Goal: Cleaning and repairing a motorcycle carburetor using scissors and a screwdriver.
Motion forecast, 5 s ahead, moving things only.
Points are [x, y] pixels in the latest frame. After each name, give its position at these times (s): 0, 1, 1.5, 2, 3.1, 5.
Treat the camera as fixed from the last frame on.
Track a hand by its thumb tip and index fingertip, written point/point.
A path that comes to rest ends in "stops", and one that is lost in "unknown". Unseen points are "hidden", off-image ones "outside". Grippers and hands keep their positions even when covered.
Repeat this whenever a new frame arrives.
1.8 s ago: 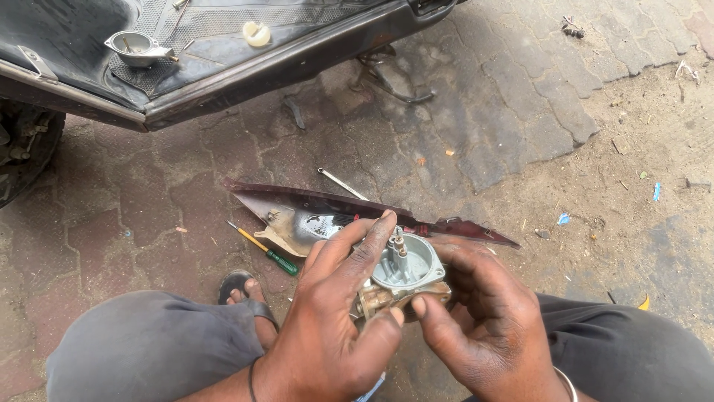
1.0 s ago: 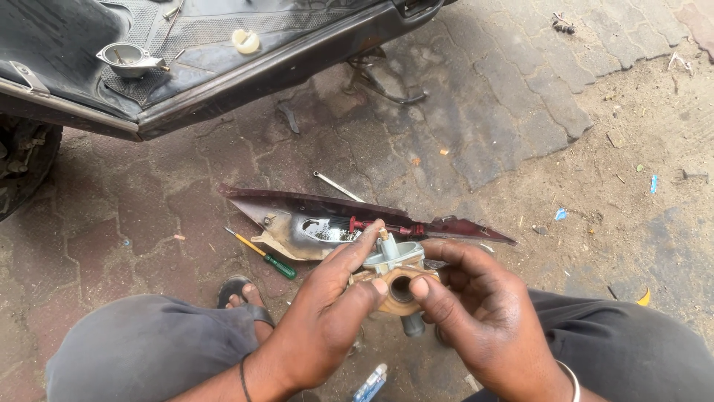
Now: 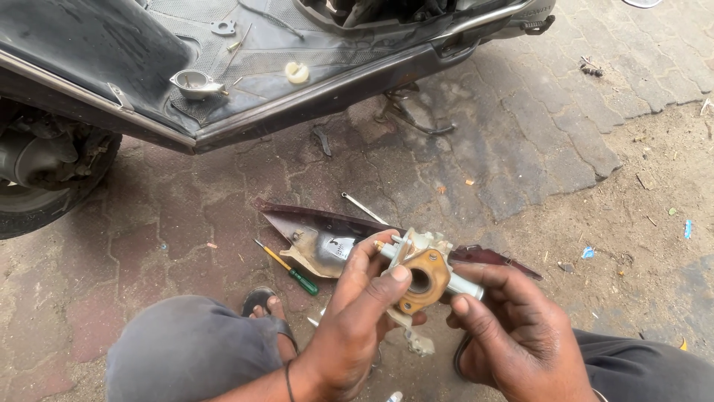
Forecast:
metal carburetor body with brown flange: [419, 276] [406, 246] [415, 239] [446, 251] [417, 264] [274, 159]
left hand: [396, 267]/[397, 233] [381, 255]/[373, 217] [402, 261]/[374, 206] [425, 288]/[399, 217] [440, 336]/[365, 223] [326, 162]/[271, 155]
right hand: [462, 304]/[456, 272] [431, 306]/[434, 273] unknown

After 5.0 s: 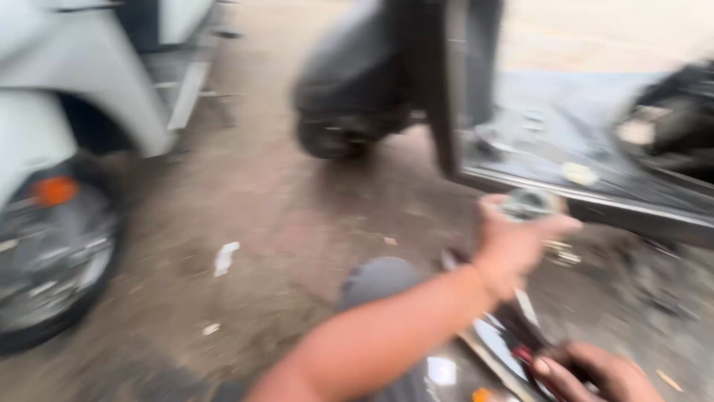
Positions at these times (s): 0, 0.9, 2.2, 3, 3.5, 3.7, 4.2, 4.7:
metal carburetor body with brown flange: [529, 208] [541, 222] [561, 301] outside outside outside outside outside
yellow screwdriver with green handle: [471, 299] [471, 299] [598, 344] [539, 377] outside outside outside outside
left hand: [585, 232]/[522, 204] [570, 253]/[523, 201] [559, 311]/[578, 305] outside outside outside outside outside
right hand: [530, 360]/[525, 350] outside outside/[618, 375] outside outside outside outside outside

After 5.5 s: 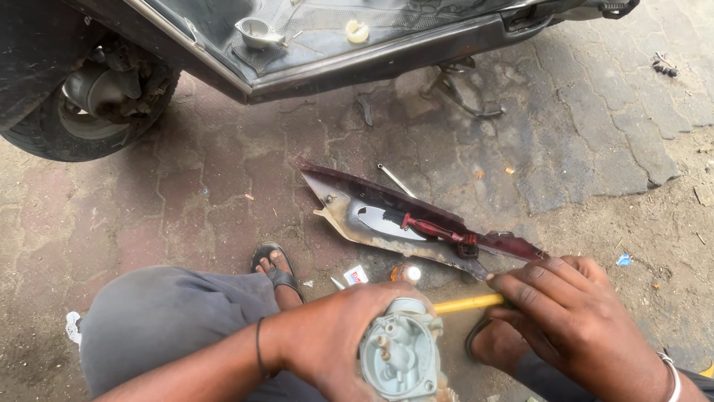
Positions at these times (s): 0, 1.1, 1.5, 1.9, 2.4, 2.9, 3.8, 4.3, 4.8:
metal carburetor body with brown flange: [400, 355] [369, 355] [312, 216] [368, 160] [412, 188] [405, 188] [463, 224] [475, 254] [477, 259]
yellow screwdriver with green handle: [474, 303] [523, 286] [514, 269] [467, 277] [465, 291] [468, 311] [539, 335] [607, 358] [684, 382]
left hand: outside/[424, 332] outside/[404, 327] [327, 261]/[348, 197] [367, 160]/[375, 155] [423, 208]/[416, 165] [415, 204]/[419, 172] [481, 244]/[474, 201] [504, 304]/[475, 209] [504, 305]/[481, 213]
right hand: [505, 322]/[497, 285] [566, 316]/[575, 269] [555, 302]/[575, 263] [515, 317]/[507, 275] [509, 332]/[503, 288] [537, 351]/[522, 324] unknown

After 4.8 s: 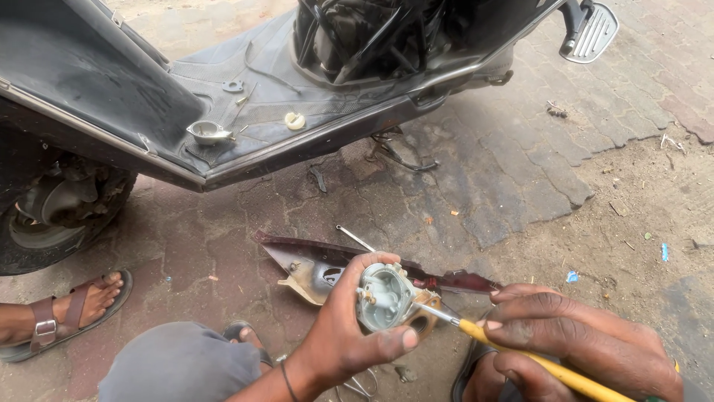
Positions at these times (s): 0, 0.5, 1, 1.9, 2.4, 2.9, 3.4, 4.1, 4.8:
metal carburetor body with brown flange: [393, 301] [393, 315] [391, 316] [394, 318] [379, 322] [374, 314] [371, 307] stops
yellow screwdriver with green handle: [552, 370] [578, 321] [568, 309] [515, 305] [560, 350] [512, 379] [547, 328] [507, 373] [503, 356]
left hand: [412, 337]/[396, 260] [398, 341]/[402, 276] [392, 340]/[403, 287] [392, 354]/[404, 289] [381, 355]/[392, 285] [385, 345]/[379, 284] [384, 336]/[375, 281] [382, 331]/[377, 282] [374, 331]/[373, 284]
right hand: [496, 350]/[497, 334] [511, 316]/[501, 302] [503, 313]/[491, 300] [481, 308]/[471, 292] [490, 332]/[489, 315] [436, 364]/[447, 343] [462, 310]/[465, 300] [430, 361]/[440, 339] [434, 347]/[445, 327]

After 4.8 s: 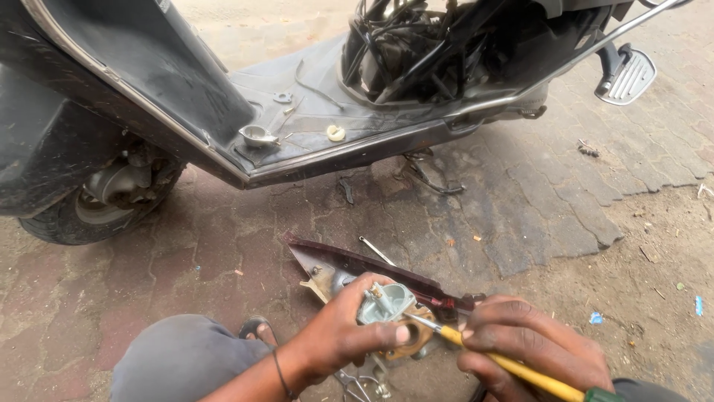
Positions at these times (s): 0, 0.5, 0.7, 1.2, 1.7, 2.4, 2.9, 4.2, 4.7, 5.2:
metal carburetor body with brown flange: [394, 315] [392, 317] [391, 320] [390, 316] [388, 315] [384, 312] [380, 310] hidden hidden [449, 320]
yellow screwdriver with green handle: [530, 374] [466, 376] [480, 397] [488, 395] [485, 396] [480, 396] [468, 399] hidden hidden hidden
left hand: [402, 335]/[400, 293] [401, 340]/[399, 299] [403, 344]/[401, 295] [399, 336]/[396, 291] [397, 334]/[396, 290] [395, 330]/[391, 289] [394, 331]/[389, 284] unknown
right hand: [461, 357]/[473, 339] [426, 366]/[429, 343] [431, 367]/[429, 338] [434, 354]/[430, 326] [429, 352]/[426, 326] [426, 353]/[423, 326] [419, 352]/[418, 326] unknown

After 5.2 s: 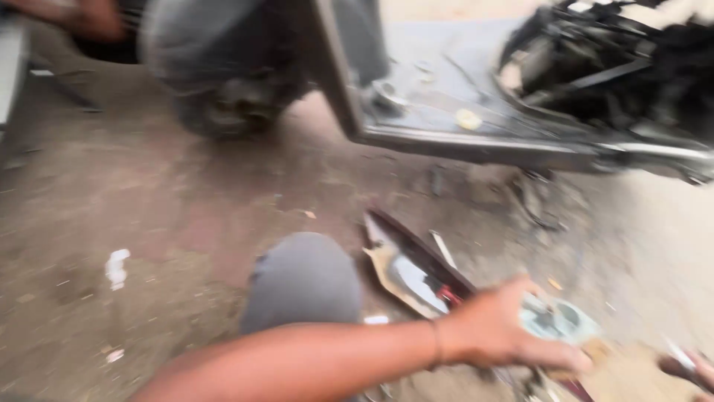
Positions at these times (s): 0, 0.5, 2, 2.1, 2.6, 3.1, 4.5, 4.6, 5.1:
metal carburetor body with brown flange: [563, 329] [581, 328] [576, 336] [572, 339] [577, 360] [563, 388] [530, 387] [531, 390] [537, 380]
left hand: [564, 354]/[545, 308] [601, 353]/[581, 293] [601, 385]/[575, 292] [592, 390]/[575, 293] outside/[587, 302] [572, 390]/[589, 370] [534, 365]/[561, 401] [537, 371]/outside [541, 361]/[574, 388]

